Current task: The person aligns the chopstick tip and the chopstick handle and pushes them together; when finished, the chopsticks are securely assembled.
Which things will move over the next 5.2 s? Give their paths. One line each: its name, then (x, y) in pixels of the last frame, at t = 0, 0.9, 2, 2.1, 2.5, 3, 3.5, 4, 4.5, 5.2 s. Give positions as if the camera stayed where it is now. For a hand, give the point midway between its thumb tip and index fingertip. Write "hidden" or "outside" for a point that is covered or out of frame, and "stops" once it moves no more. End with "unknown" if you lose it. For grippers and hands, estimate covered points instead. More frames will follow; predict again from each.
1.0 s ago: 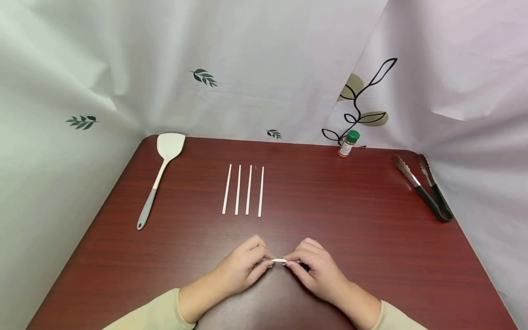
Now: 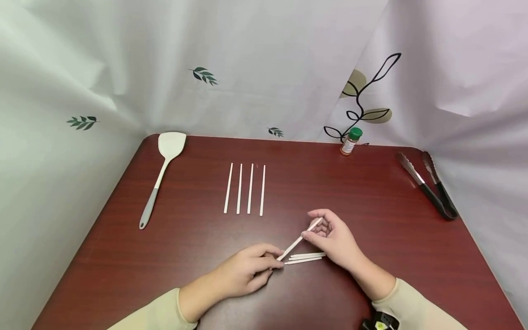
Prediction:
white chopstick handle: (289, 250) (285, 217) (279, 202) stops
white chopstick tip: (312, 228) (288, 187) (280, 178) stops
left hand: (274, 271) (282, 234) (280, 217) (279, 217) (278, 216) (277, 214) (277, 218) (270, 236) (266, 246) (261, 264)
right hand: (303, 228) (283, 184) (274, 174) (274, 173) (274, 174) (274, 171) (286, 181) (301, 198) (306, 233) (305, 258)

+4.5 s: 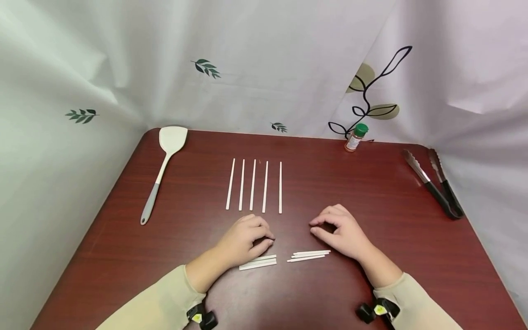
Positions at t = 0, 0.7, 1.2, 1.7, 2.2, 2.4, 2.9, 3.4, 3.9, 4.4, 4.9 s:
white chopstick handle: (261, 262) (263, 260) (263, 258) (263, 257) (259, 253) (260, 252) (260, 241) (268, 248) (269, 251) stops
white chopstick tip: (312, 252) (312, 252) (313, 251) (312, 251) (314, 250) (314, 249) (313, 240) (307, 249) (302, 254) stops
left hand: (269, 243) (263, 261) (262, 261) (261, 260) (261, 259) (261, 256) (263, 245) (272, 253) (273, 256) (276, 260) (277, 260)
right hand: (309, 231) (308, 256) (307, 258) (307, 257) (308, 257) (308, 253) (304, 240) (292, 253) (287, 261) stops

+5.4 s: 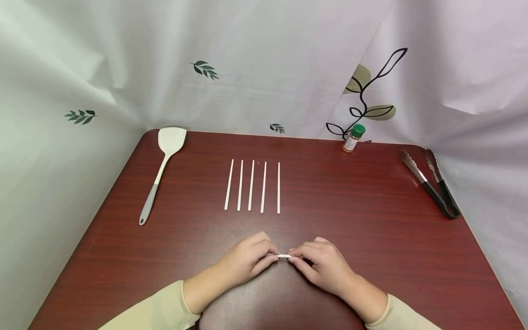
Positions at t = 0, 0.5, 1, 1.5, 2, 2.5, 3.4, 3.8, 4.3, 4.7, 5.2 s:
white chopstick handle: (269, 255) (270, 256) (271, 256) (284, 246) (294, 244) (293, 225) (297, 223) (299, 204) (299, 196) (296, 193) (295, 193)
white chopstick tip: (296, 257) (295, 258) (296, 258) (307, 241) (319, 223) (323, 215) (307, 194) (304, 178) (298, 173) stops
left hand: (275, 259) (275, 260) (275, 260) (273, 256) (276, 265) (276, 251) (290, 246) (296, 227) (299, 216) stops
right hand: (285, 262) (283, 263) (282, 263) (295, 246) (313, 224) (314, 211) (305, 191) (301, 174) (293, 171) stops

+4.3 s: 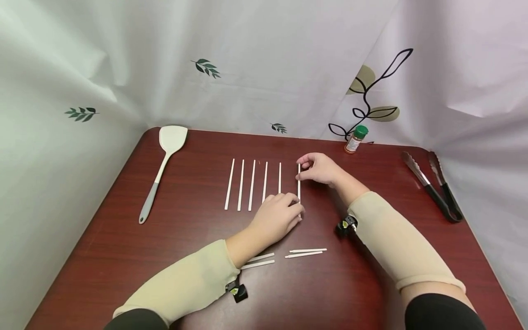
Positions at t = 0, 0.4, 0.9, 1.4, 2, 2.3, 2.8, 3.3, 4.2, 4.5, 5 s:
white chopstick handle: (258, 258) (258, 258) (258, 258) (258, 258) (258, 258) (258, 258) (258, 258) (258, 258) (259, 254) (260, 251) (261, 243)
left hand: (299, 217) (298, 217) (296, 214) (295, 213) (293, 223) (283, 233) (267, 249) (266, 254) (264, 257) (264, 253) (264, 246)
right hand: (294, 172) (293, 173) (291, 172) (289, 169) (295, 165) (299, 176) (306, 199) (304, 236) (300, 258) stops

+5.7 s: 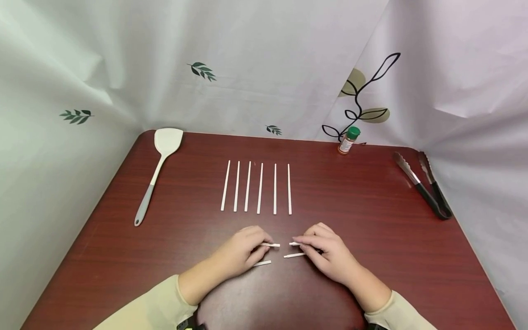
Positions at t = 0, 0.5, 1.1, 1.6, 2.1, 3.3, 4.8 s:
white chopstick handle: (266, 244) (269, 246) (269, 247) (269, 247) (269, 247) (273, 248) (296, 239)
white chopstick tip: (306, 244) (302, 248) (300, 248) (300, 249) (301, 245) (300, 247) (320, 222)
left hand: (268, 248) (271, 251) (272, 251) (273, 252) (273, 252) (273, 253) (280, 262)
right hand: (295, 246) (291, 251) (290, 252) (290, 252) (293, 251) (290, 253) (316, 218)

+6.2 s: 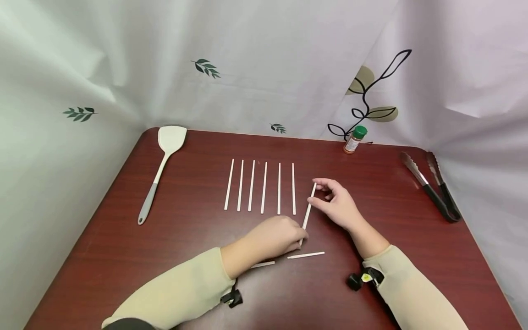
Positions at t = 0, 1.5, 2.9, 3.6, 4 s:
white chopstick handle: (304, 227) (310, 196) (308, 201) stops
white chopstick tip: (313, 195) (309, 175) stops
left hand: (298, 246) (308, 214) (309, 217) (275, 229) (260, 244)
right hand: (309, 191) (305, 173) (310, 170) (319, 210) (309, 237)

